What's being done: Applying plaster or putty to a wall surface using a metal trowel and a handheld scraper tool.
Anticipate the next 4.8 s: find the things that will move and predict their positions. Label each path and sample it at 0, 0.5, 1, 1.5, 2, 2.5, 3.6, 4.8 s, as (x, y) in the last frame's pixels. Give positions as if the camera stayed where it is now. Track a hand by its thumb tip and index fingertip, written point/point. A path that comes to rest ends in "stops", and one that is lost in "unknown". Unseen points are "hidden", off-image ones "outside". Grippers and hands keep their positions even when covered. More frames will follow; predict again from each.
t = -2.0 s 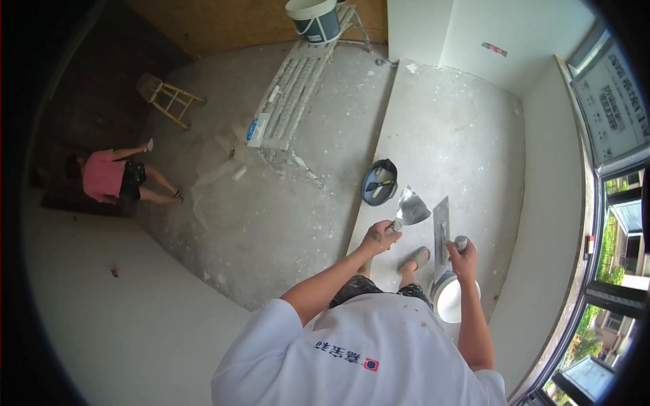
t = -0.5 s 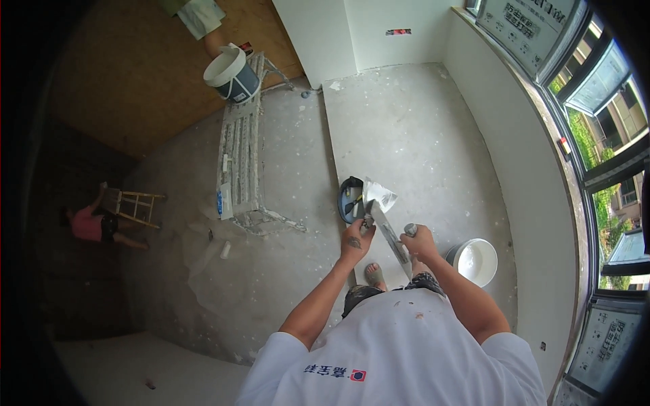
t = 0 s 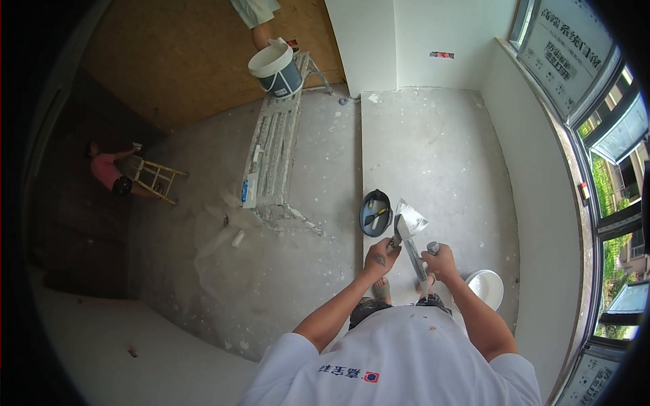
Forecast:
triangular metal putty scraper: (407, 222) (414, 241) (410, 248) (408, 250) (392, 236) (394, 213) (453, 244) (438, 224)
rectangular metal plastering trowel: (413, 252) (413, 261) (440, 243) (402, 269) (454, 237) (444, 238) (489, 239) (489, 328)
left hand: (399, 246)/(395, 242) (400, 265)/(397, 261) (397, 267)/(392, 264) (402, 276)/(398, 265) (389, 257)/(386, 262) (381, 230)/(377, 237) (439, 251)/(439, 262) (434, 231)/(428, 228)
right hand: (425, 253)/(430, 258) (425, 260)/(430, 262) (449, 245)/(452, 245) (411, 274)/(420, 271) (459, 252)/(467, 244) (449, 256)/(450, 242) (491, 238)/(490, 241) (491, 331)/(492, 334)

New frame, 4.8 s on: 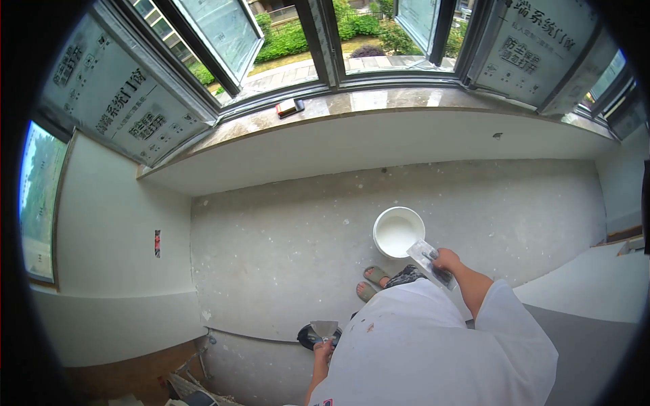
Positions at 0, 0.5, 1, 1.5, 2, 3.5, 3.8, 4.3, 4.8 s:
triangular metal putty scraper: (325, 333) (317, 292) (366, 277) (447, 233) (485, 201) hidden hidden hidden (569, 203)
rectangular metal plastering trowel: (432, 263) (462, 287) (490, 286) (511, 294) (508, 307) (532, 267) (495, 226) (486, 166) (488, 142)
left hand: (333, 337)/(331, 343) (322, 303)/(317, 306) (362, 263)/(357, 266) (428, 227)/(423, 228) (478, 192)/(474, 192) (565, 183)/(563, 180) (560, 198)/(558, 196) (562, 199)/(560, 197) (570, 194)/(572, 193)
right hand: (435, 263)/(438, 255) (462, 291)/(468, 286) (490, 289)/(494, 287) (511, 296)/(512, 297) (510, 304)/(508, 310) (536, 259)/(531, 265) (499, 220)/(492, 226) (491, 162)/(481, 166) (491, 141)/(484, 142)

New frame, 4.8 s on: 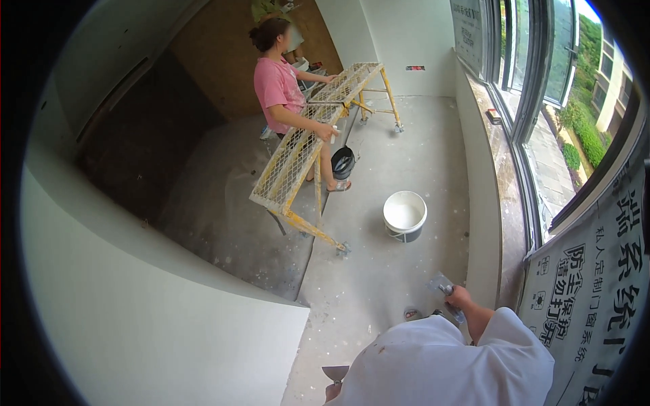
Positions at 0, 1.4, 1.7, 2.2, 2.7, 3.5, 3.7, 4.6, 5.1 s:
triangular metal putty scraper: (336, 376) (327, 350) (330, 347) (336, 343) (338, 348) (340, 347) stops
left hand: (343, 383)/(342, 387) (331, 360)/(328, 364) (335, 356)/(332, 360) (340, 358)/(339, 363) (342, 355)/(341, 359) (343, 353)/(343, 357) (344, 356)/(342, 361) (350, 355)/(345, 361) (350, 358)/(348, 366)
right hand: (448, 299)/(452, 294) (440, 313)/(446, 308) (445, 314)/(452, 308) (449, 313)/(456, 309) (449, 310)/(454, 305) (448, 308)/(453, 304) (448, 309)/(453, 305) (450, 308)/(455, 304) (439, 303)/(442, 297)

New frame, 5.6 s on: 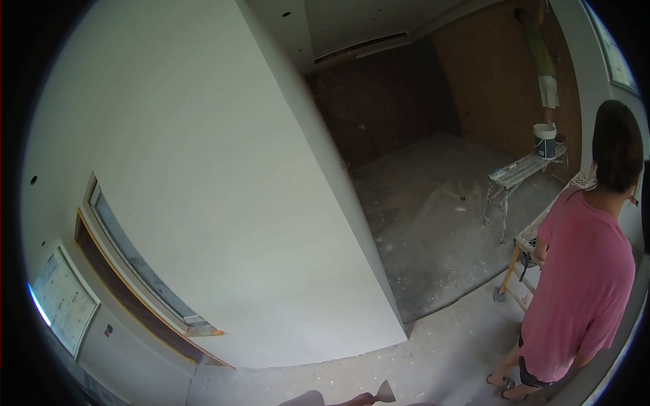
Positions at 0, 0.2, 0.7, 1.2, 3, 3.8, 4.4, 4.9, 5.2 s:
triangular metal putty scraper: (384, 394) (387, 390) (389, 389) (385, 388) (456, 381) (450, 326) (410, 303) (366, 269) (334, 256)
rectangular metal plastering trowel: hidden hidden hidden outside (538, 346) (545, 304) (439, 294) (391, 267) (390, 236)
left hand: (378, 397)/(370, 402) (383, 391)/(373, 397) (388, 392)/(375, 400) (378, 392)/(370, 398) (456, 382)/(453, 390) (443, 336)/(444, 343) (396, 317)/(400, 323) (357, 279)/(363, 284) (324, 267)/(332, 271)
right hand: outside outside outside outside (542, 342)/(543, 342) (546, 313)/(551, 313) (445, 295)/(450, 290) (393, 261)/(397, 259) (393, 238)/(396, 239)

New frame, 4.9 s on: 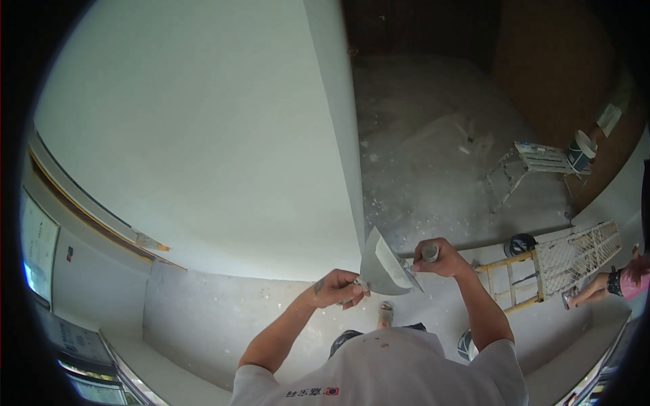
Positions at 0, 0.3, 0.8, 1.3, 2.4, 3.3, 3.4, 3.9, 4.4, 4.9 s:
triangular metal putty scraper: (378, 271) (330, 236) (279, 147) (295, 139) (284, 186) (279, 194) (279, 193) (278, 186) (272, 151) (258, 144)
rectangular metal plastering trowel: (412, 271) (430, 224) (435, 165) (394, 135) outside outside outside outside (347, 112) (337, 149)
left hand: (359, 286)/(366, 294) (309, 254)/(322, 262) (261, 177)/(274, 182) (274, 176)/(275, 181) (268, 212)/(283, 218) (265, 218)/(279, 224) (265, 218)/(278, 223) (263, 213)/(277, 218) (252, 186)/(260, 192) (242, 179)/(249, 185)
right hand: (419, 266)/(424, 261) (436, 233)/(437, 233) (460, 202)/(436, 202) (382, 212)/(405, 183) outside outside outside outside (340, 181)/(366, 153) (327, 209)/(350, 177)

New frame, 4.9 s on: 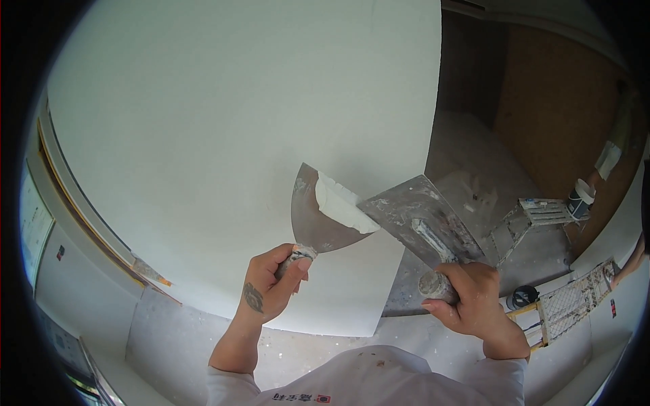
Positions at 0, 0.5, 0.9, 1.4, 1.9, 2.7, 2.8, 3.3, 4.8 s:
triangular metal putty scraper: (324, 216) (305, 242) (299, 248) (376, 302) (329, 290) (326, 286) (331, 286) (313, 261) (338, 276)
rectangular metal plastering trowel: (429, 240) (426, 113) (419, 94) (422, 264) (394, 131) (381, 242) (360, 274) (453, 89) (410, 302)
left hand: (305, 258)/(309, 263) (289, 275)/(300, 275) (281, 278)/(293, 280) (345, 317)/(354, 325) (307, 305)/(323, 314) (307, 297)/(323, 308) (311, 295)/(324, 306) (302, 273)/(319, 284) (331, 290)/(346, 300)
right hand: (419, 304)/(439, 270) (431, 159)/(413, 156) (436, 106)/(415, 119) (479, 261)/(429, 276) (468, 99)/(453, 141) (440, 256)/(413, 268) (409, 269)/(382, 281) (479, 107)/(483, 133) (435, 282)/(421, 296)

